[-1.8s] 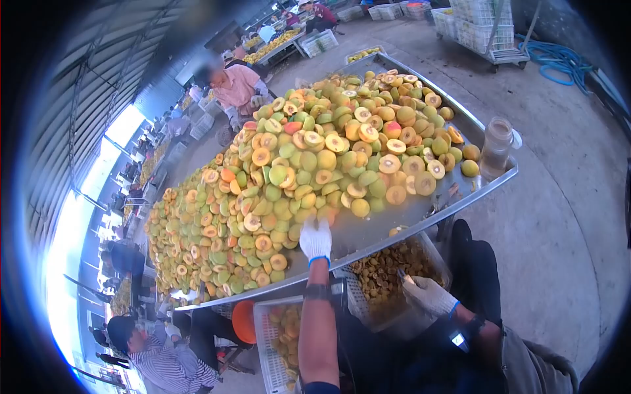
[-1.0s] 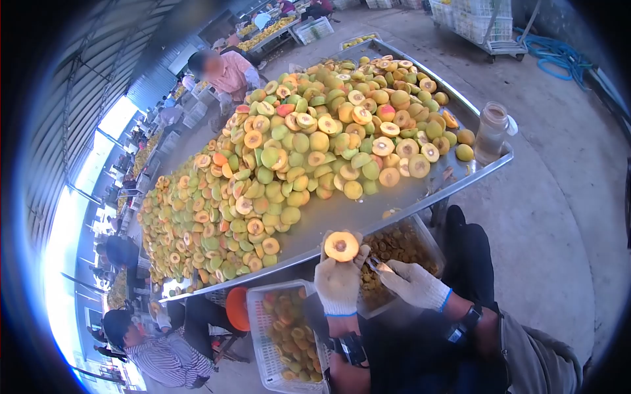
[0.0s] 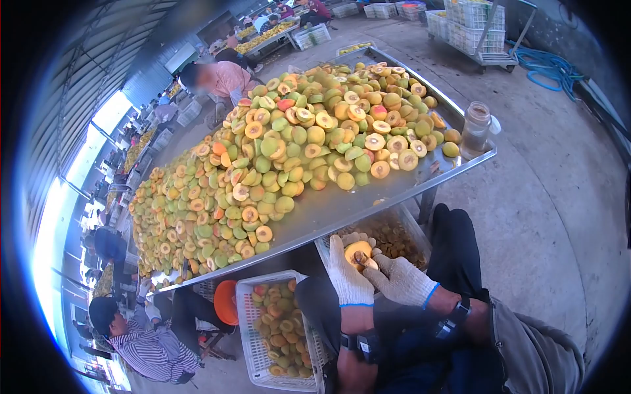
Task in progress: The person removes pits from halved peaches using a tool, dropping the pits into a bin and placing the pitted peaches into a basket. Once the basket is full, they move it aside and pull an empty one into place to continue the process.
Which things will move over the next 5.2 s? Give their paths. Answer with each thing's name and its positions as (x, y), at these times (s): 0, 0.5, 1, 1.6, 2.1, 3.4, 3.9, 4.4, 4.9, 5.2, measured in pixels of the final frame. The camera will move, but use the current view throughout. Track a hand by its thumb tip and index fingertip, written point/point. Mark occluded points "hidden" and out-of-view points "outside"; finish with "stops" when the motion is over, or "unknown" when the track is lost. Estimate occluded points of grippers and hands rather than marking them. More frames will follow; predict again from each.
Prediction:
metal pitting tool: (368, 262) (371, 266) (375, 268) (378, 273) (380, 248) (393, 247) (370, 252) (368, 254) (371, 258) (372, 263)
yellow peach half: (358, 254) (361, 254) (367, 256) (380, 263) (282, 273) hidden hidden hidden hidden hidden
yellow peach half: hidden hidden hidden hidden hidden hidden (349, 242) (355, 252) (360, 254) (362, 254)
left hand: (332, 239)/(353, 237) (333, 241)/(360, 240) (340, 249)/(369, 243) (358, 243)/(392, 260) (274, 266)/(278, 264) (347, 191)/(346, 189) (332, 239)/(345, 228) (337, 247)/(351, 234) (339, 238)/(356, 236) (343, 238)/(362, 241)
right hand: (368, 270)/(373, 265) (369, 275)/(375, 269) (375, 279)/(375, 277) (380, 276)/(391, 295) (384, 253)/(390, 275) (391, 250)/(390, 262) (371, 262)/(373, 264) (368, 266)/(375, 262) (370, 265)/(374, 258) (372, 269)/(374, 266)

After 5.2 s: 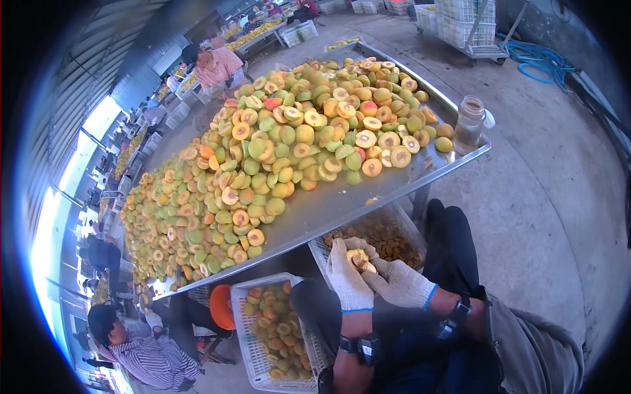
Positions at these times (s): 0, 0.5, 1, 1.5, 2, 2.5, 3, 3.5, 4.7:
metal pitting tool: (367, 266) (368, 270) (368, 268) (383, 236) (383, 240) (387, 242) (366, 241) (368, 244) (369, 257)
yellow peach half with red blush: hidden hidden hidden hidden hidden (290, 211) (341, 235) (356, 239) (360, 250)
left hand: (336, 242)/(356, 245) (337, 245)/(362, 254) (327, 242)/(358, 246) (235, 284)/(230, 282) (286, 199)/(273, 193) (294, 213)/(284, 204) (319, 232)/(341, 219) (336, 236)/(352, 224) (331, 243)/(353, 234)
right hand: (367, 272)/(370, 269) (365, 276)/(376, 297) (376, 273)/(384, 293) (387, 239)/(387, 260) (381, 242)/(384, 256) (387, 245)/(387, 264) (371, 249)/(372, 252) (370, 253)/(372, 244) (370, 266)/(380, 263)

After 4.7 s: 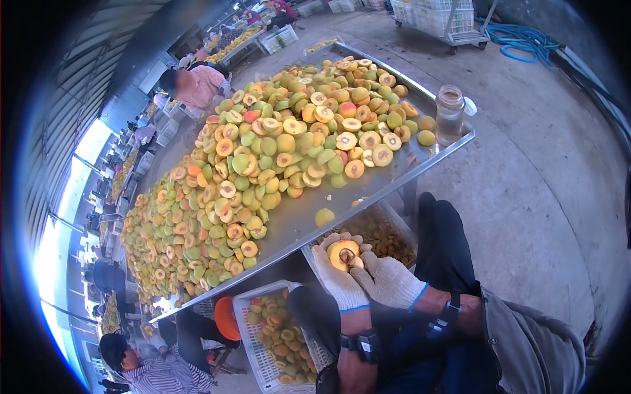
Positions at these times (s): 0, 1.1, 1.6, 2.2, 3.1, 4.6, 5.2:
metal pitting tool: (353, 261) (363, 258) (364, 257) (368, 261) (368, 259) (375, 259) (370, 265)
yellow peach half with red blush: (344, 255) (352, 250) (352, 249) (358, 249) (365, 246) (373, 249) (368, 255)
left hand: (315, 250)/(335, 239) (326, 238)/(351, 235) (325, 238)/(354, 232) (329, 227)/(366, 235) (351, 222)/(370, 233) (365, 238)/(375, 239) (354, 243)/(369, 241)
right hand: (354, 270)/(365, 266) (363, 267)/(368, 263) (361, 268)/(358, 269) (365, 266)/(366, 274) (366, 261)/(371, 279) (374, 262)/(379, 278) (370, 269)/(382, 283)

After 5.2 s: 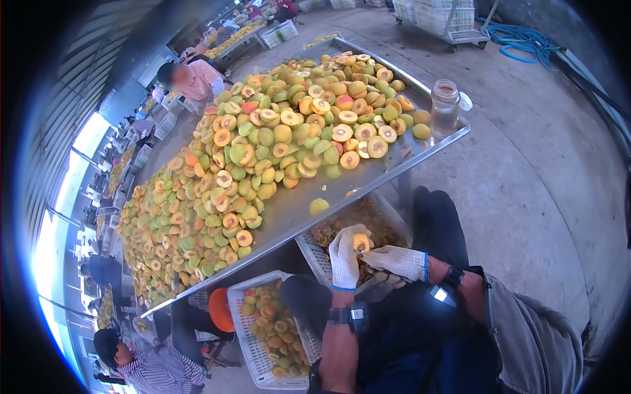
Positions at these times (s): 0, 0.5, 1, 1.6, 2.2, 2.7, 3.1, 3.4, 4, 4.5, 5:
metal pitting tool: (363, 253) (362, 255) (364, 259) (366, 263) (366, 264) (370, 256) (353, 241) (315, 262) (319, 276) (323, 278) (332, 273)
yellow peach half with red blush: (361, 243) (361, 250) (363, 254) (364, 253) (360, 255) (347, 260) (285, 270) (298, 272) (304, 275) (311, 275) (323, 274)
left hand: (347, 231)/(363, 230) (348, 239)/(364, 234) (352, 235)/(367, 233) (350, 238)/(367, 243) (344, 241)/(363, 244) (327, 242)/(346, 246) (261, 268)/(277, 255) (307, 265)/(291, 252) (281, 272)/(300, 255) (281, 269)/(307, 256) (295, 263)/(321, 257)
right hand: (363, 257)/(374, 272) (368, 257)/(372, 278) (366, 260)/(377, 284) (369, 265)/(377, 285) (364, 269)/(369, 271) (371, 260)/(382, 262) (350, 250)/(355, 252) (315, 278)/(314, 269) (323, 285)/(334, 276) (327, 286)/(336, 275) (338, 279)/(346, 271)

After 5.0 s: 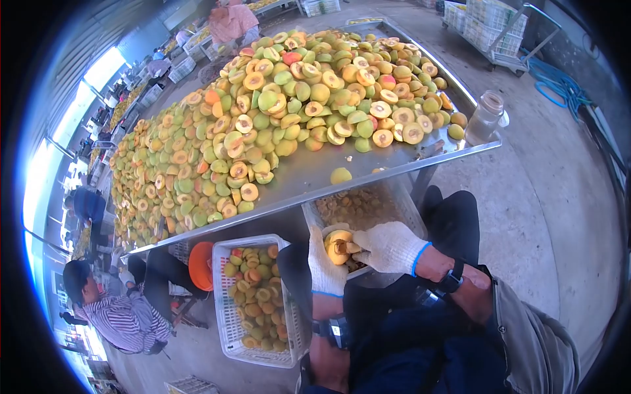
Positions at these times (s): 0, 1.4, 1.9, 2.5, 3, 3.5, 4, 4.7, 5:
metal pitting tool: (350, 247) (353, 244) (347, 252) (350, 251) (357, 249) (360, 244) (359, 237) (363, 236) (374, 239)
left hand: (311, 228)/(341, 228) (301, 238)/(331, 223) (305, 239)/(334, 227) (315, 235)/(340, 228) (323, 232)/(345, 226) (312, 229)/(335, 219) (318, 225)/(335, 214) (331, 228)/(343, 217) (324, 232)/(338, 218)
right hand: (357, 255)/(365, 248) (359, 253)/(368, 246) (348, 261)/(354, 247) (350, 258)/(359, 251) (360, 257)/(370, 253) (367, 251)/(376, 244) (365, 245)/(374, 239) (366, 244)/(376, 241) (376, 248)/(386, 242)

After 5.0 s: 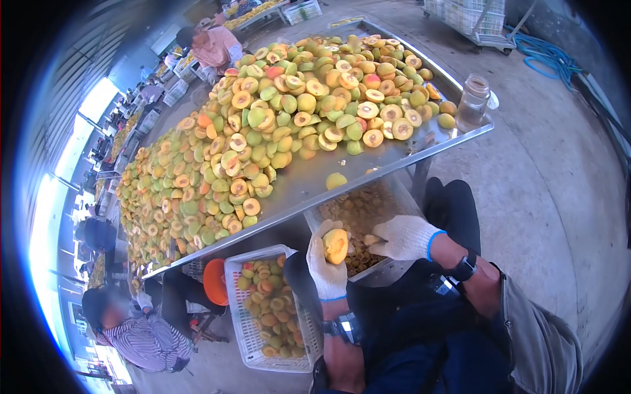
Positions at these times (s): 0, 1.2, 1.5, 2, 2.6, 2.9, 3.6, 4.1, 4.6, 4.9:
metal pitting tool: (371, 239) (380, 246) (379, 247) (369, 241) (369, 246) (367, 247) (355, 246) (361, 246) (356, 247) (355, 250)
left hand: (319, 239)/(333, 223) (271, 273)/(266, 275) (287, 273)/(280, 270) (284, 268)/(282, 269) (258, 284)/(257, 286) (247, 289)/(245, 290) (249, 276)/(235, 277) (246, 284)/(239, 284) (238, 272)/(237, 277) (241, 266)/(238, 264)
right hand: (372, 248)/(383, 242) (380, 257)/(390, 254) (380, 257)/(390, 254) (366, 250)/(377, 248) (368, 254)/(377, 251) (367, 257)/(375, 250) (355, 255)/(362, 249) (361, 256)/(368, 250) (358, 257)/(364, 251) (355, 258)/(362, 250)

